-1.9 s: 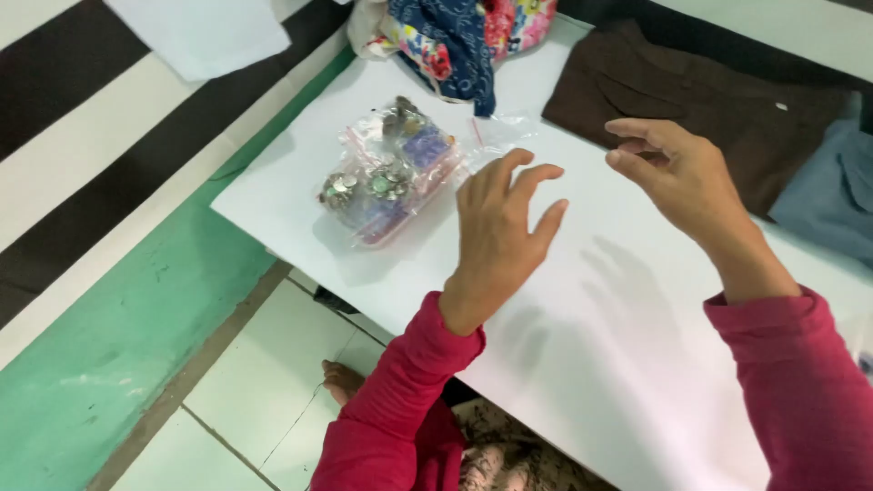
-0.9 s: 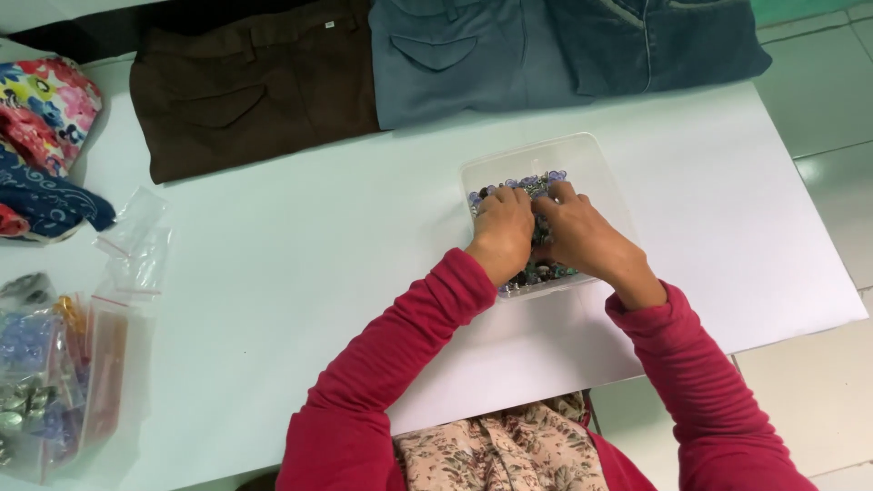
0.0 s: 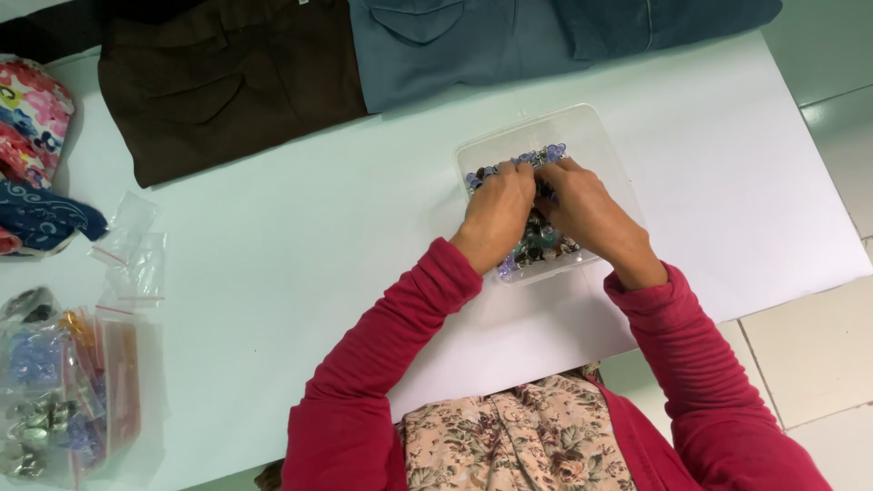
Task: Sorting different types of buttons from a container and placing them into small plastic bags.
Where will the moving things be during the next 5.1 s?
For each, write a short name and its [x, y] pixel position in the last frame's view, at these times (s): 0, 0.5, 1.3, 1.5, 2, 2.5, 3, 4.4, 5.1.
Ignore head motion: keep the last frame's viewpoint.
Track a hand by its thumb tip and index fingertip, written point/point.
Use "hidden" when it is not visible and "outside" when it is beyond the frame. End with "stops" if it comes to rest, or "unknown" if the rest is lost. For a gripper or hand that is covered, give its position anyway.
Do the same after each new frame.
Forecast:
left hand: [510, 199]/[513, 186] [520, 238]/[517, 201] [528, 237]/[531, 212] [536, 216]/[546, 190] [544, 216]/[561, 210] [528, 215]/[537, 209] [524, 226]/[522, 215] [531, 215]/[527, 212] [371, 258]/[365, 257]
right hand: [545, 210]/[538, 183] [575, 226]/[544, 194] [554, 244]/[554, 220] [568, 221]/[562, 196] [590, 213]/[570, 198] [554, 224]/[543, 210] [555, 232]/[547, 221] [547, 195]/[537, 191] [409, 259]/[406, 255]

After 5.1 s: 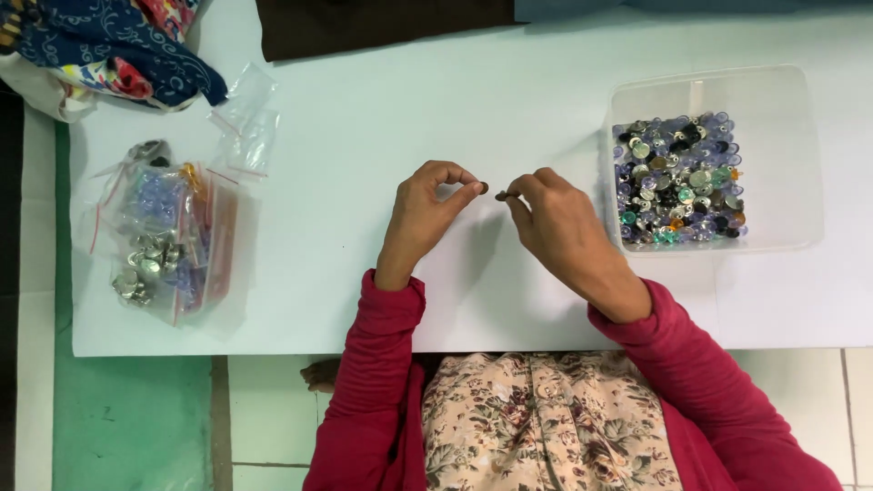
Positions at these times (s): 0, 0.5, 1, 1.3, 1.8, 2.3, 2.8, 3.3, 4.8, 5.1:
dark bronze button: [483, 187] [471, 180] [460, 174] stops
dark bronze button: [502, 196] [490, 191] [478, 185] stops
dark bronze button: hidden hidden hidden hidden hidden [471, 196] [460, 181] [471, 182] stops
dark bronze button: hidden hidden hidden hidden [628, 176] [488, 194] [481, 189] [491, 187] stops
left hand: [482, 187]/[474, 186] [555, 149]/[563, 136] [627, 164]/[632, 178] [622, 164]/[628, 173] [642, 168]/[638, 161] [465, 200]/[459, 197] [475, 179]/[474, 176] [675, 226]/[671, 224] [661, 161]/[655, 170] [655, 166]/[650, 171]
right hand: [516, 200]/[514, 196] [595, 183]/[586, 171] [672, 185]/[655, 175] [700, 182]/[692, 178] [649, 184]/[655, 171] [502, 195]/[493, 190] [495, 205]/[485, 194] [749, 209]/[700, 206] [703, 190]/[690, 182] [708, 176]/[692, 164]

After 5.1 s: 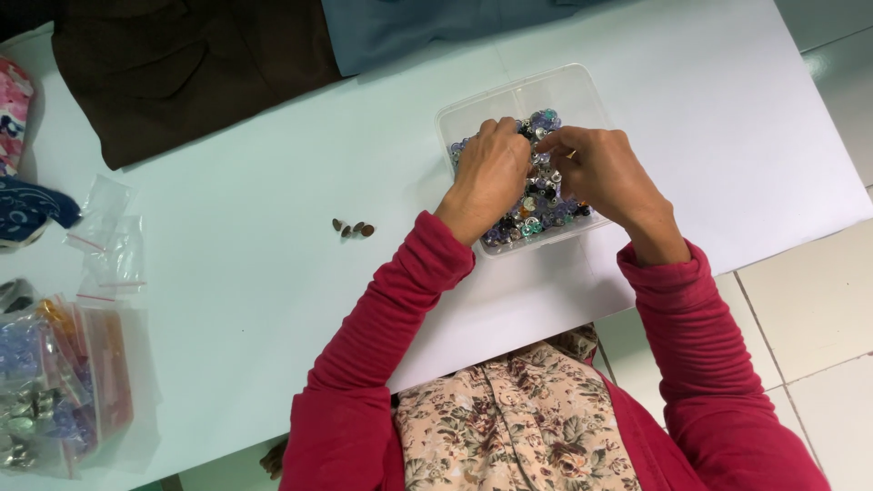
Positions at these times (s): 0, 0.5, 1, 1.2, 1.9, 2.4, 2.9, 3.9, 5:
round silver metal button: hidden hidden hidden hidden [522, 160] [518, 152] [512, 153] [357, 235] [350, 243]
left hand: [519, 162]/[515, 168] [529, 166]/[523, 167] [533, 168]/[529, 168] [532, 166]/[528, 166] [515, 161]/[515, 163] [514, 152]/[510, 153] [503, 154]/[501, 155] [342, 248]/[337, 251] [452, 194]/[457, 188]
right hand: [561, 163]/[546, 154] [555, 160]/[543, 134] [552, 166]/[533, 145] [555, 166]/[533, 143] [565, 160]/[546, 125] [554, 164]/[541, 160] [535, 158]/[524, 140] [371, 229]/[356, 229] [489, 183]/[476, 178]

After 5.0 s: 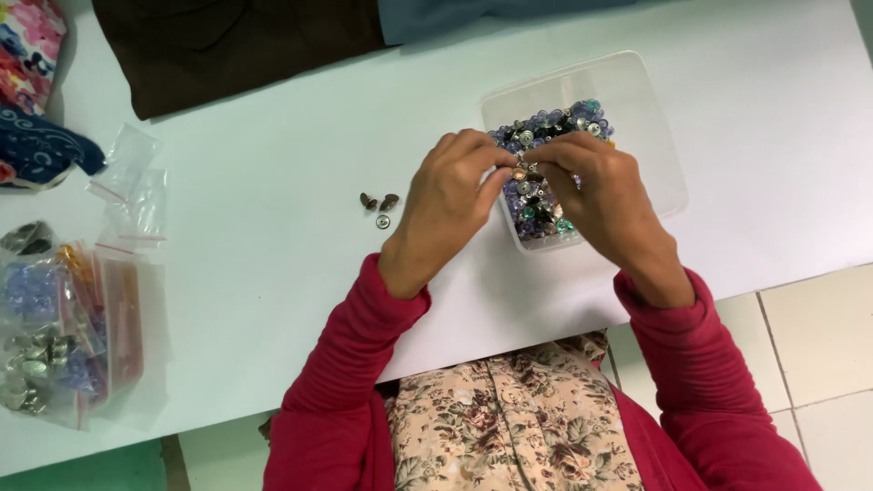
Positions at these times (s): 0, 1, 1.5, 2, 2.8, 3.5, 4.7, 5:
dark bronze button: hidden hidden [492, 159] [399, 210] [389, 216] stops
left hand: [506, 169]/[511, 164] [516, 159]/[517, 165] [484, 170]/[476, 166] [388, 222]/[383, 218] [524, 206]/[527, 207] [515, 196]/[520, 201] [381, 238]/[376, 236] [367, 225]/[373, 216]
right hand: [544, 163]/[531, 156] [552, 175]/[545, 167] [501, 163]/[499, 156] [409, 211]/[404, 207] [561, 210]/[553, 207] [566, 209]/[559, 204] [409, 227]/[404, 222] [419, 216]/[409, 209]

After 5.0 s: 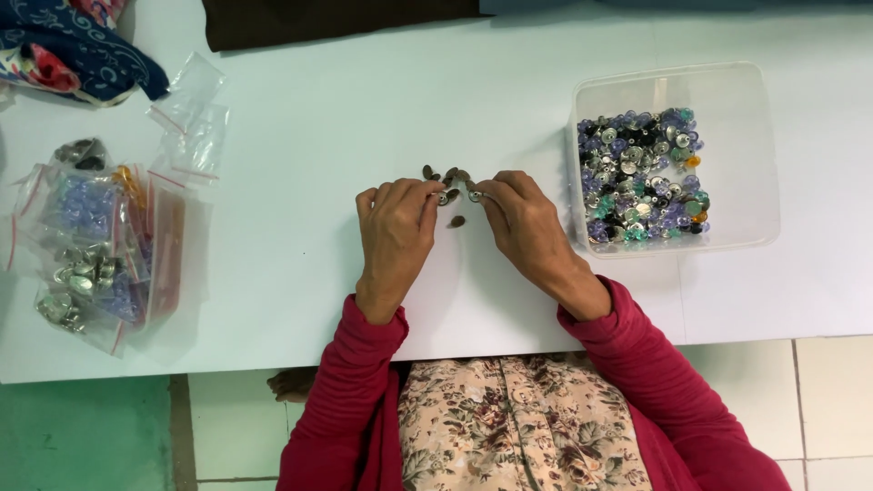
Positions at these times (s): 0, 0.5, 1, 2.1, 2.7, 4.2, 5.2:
small clear zip bag with red seal: [187, 93] [187, 93] [187, 93] [282, 140] [320, 177] [428, 160] [424, 178]
crinkled clear zip bag with red seal: [192, 142] [192, 142] [189, 138] [255, 190] [258, 189] [265, 181] [265, 181]
left hand: [433, 197]/[441, 189] [402, 182]/[406, 162] [243, 156]/[204, 145] [305, 201]/[299, 195] [322, 201]/[292, 183] [402, 153]/[407, 183] [449, 205]/[433, 141]
right hand: [488, 197]/[479, 188] [480, 196]/[468, 186] [295, 183]/[277, 173] [305, 178]/[293, 173] [320, 164]/[322, 163] [430, 188]/[438, 184] [431, 198]/[437, 201]

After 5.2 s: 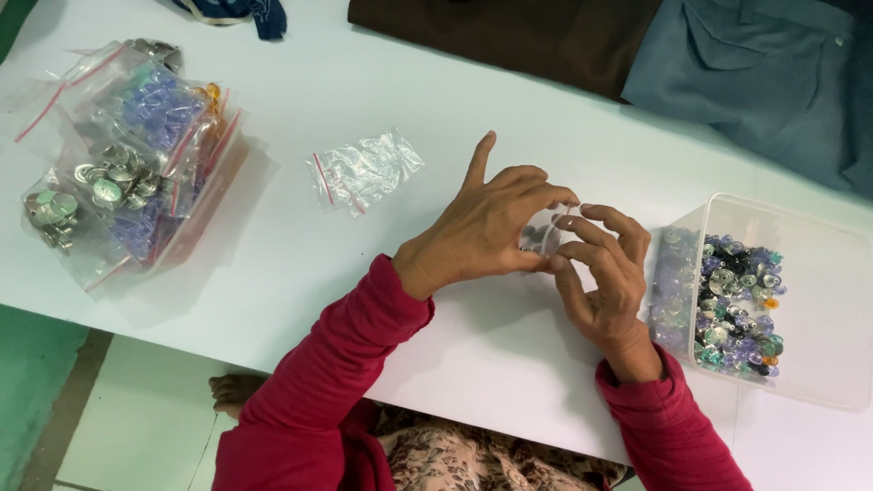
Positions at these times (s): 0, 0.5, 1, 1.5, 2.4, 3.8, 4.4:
small clear zip bag with red seal: [544, 230] [516, 206] [523, 220] [534, 231] [522, 197] [529, 226] [517, 160]
left hand: [558, 267]/[575, 199] [536, 254]/[535, 185] [542, 268]/[540, 205] [550, 275]/[551, 213] [545, 237]/[545, 179] [547, 269]/[546, 213] [547, 190]/[535, 135]
right hand: [554, 254]/[556, 258] [554, 231]/[552, 219] [564, 225]/[558, 222] [570, 228]/[560, 218] [531, 245]/[532, 239] [561, 233]/[557, 221] [553, 260]/[551, 232]

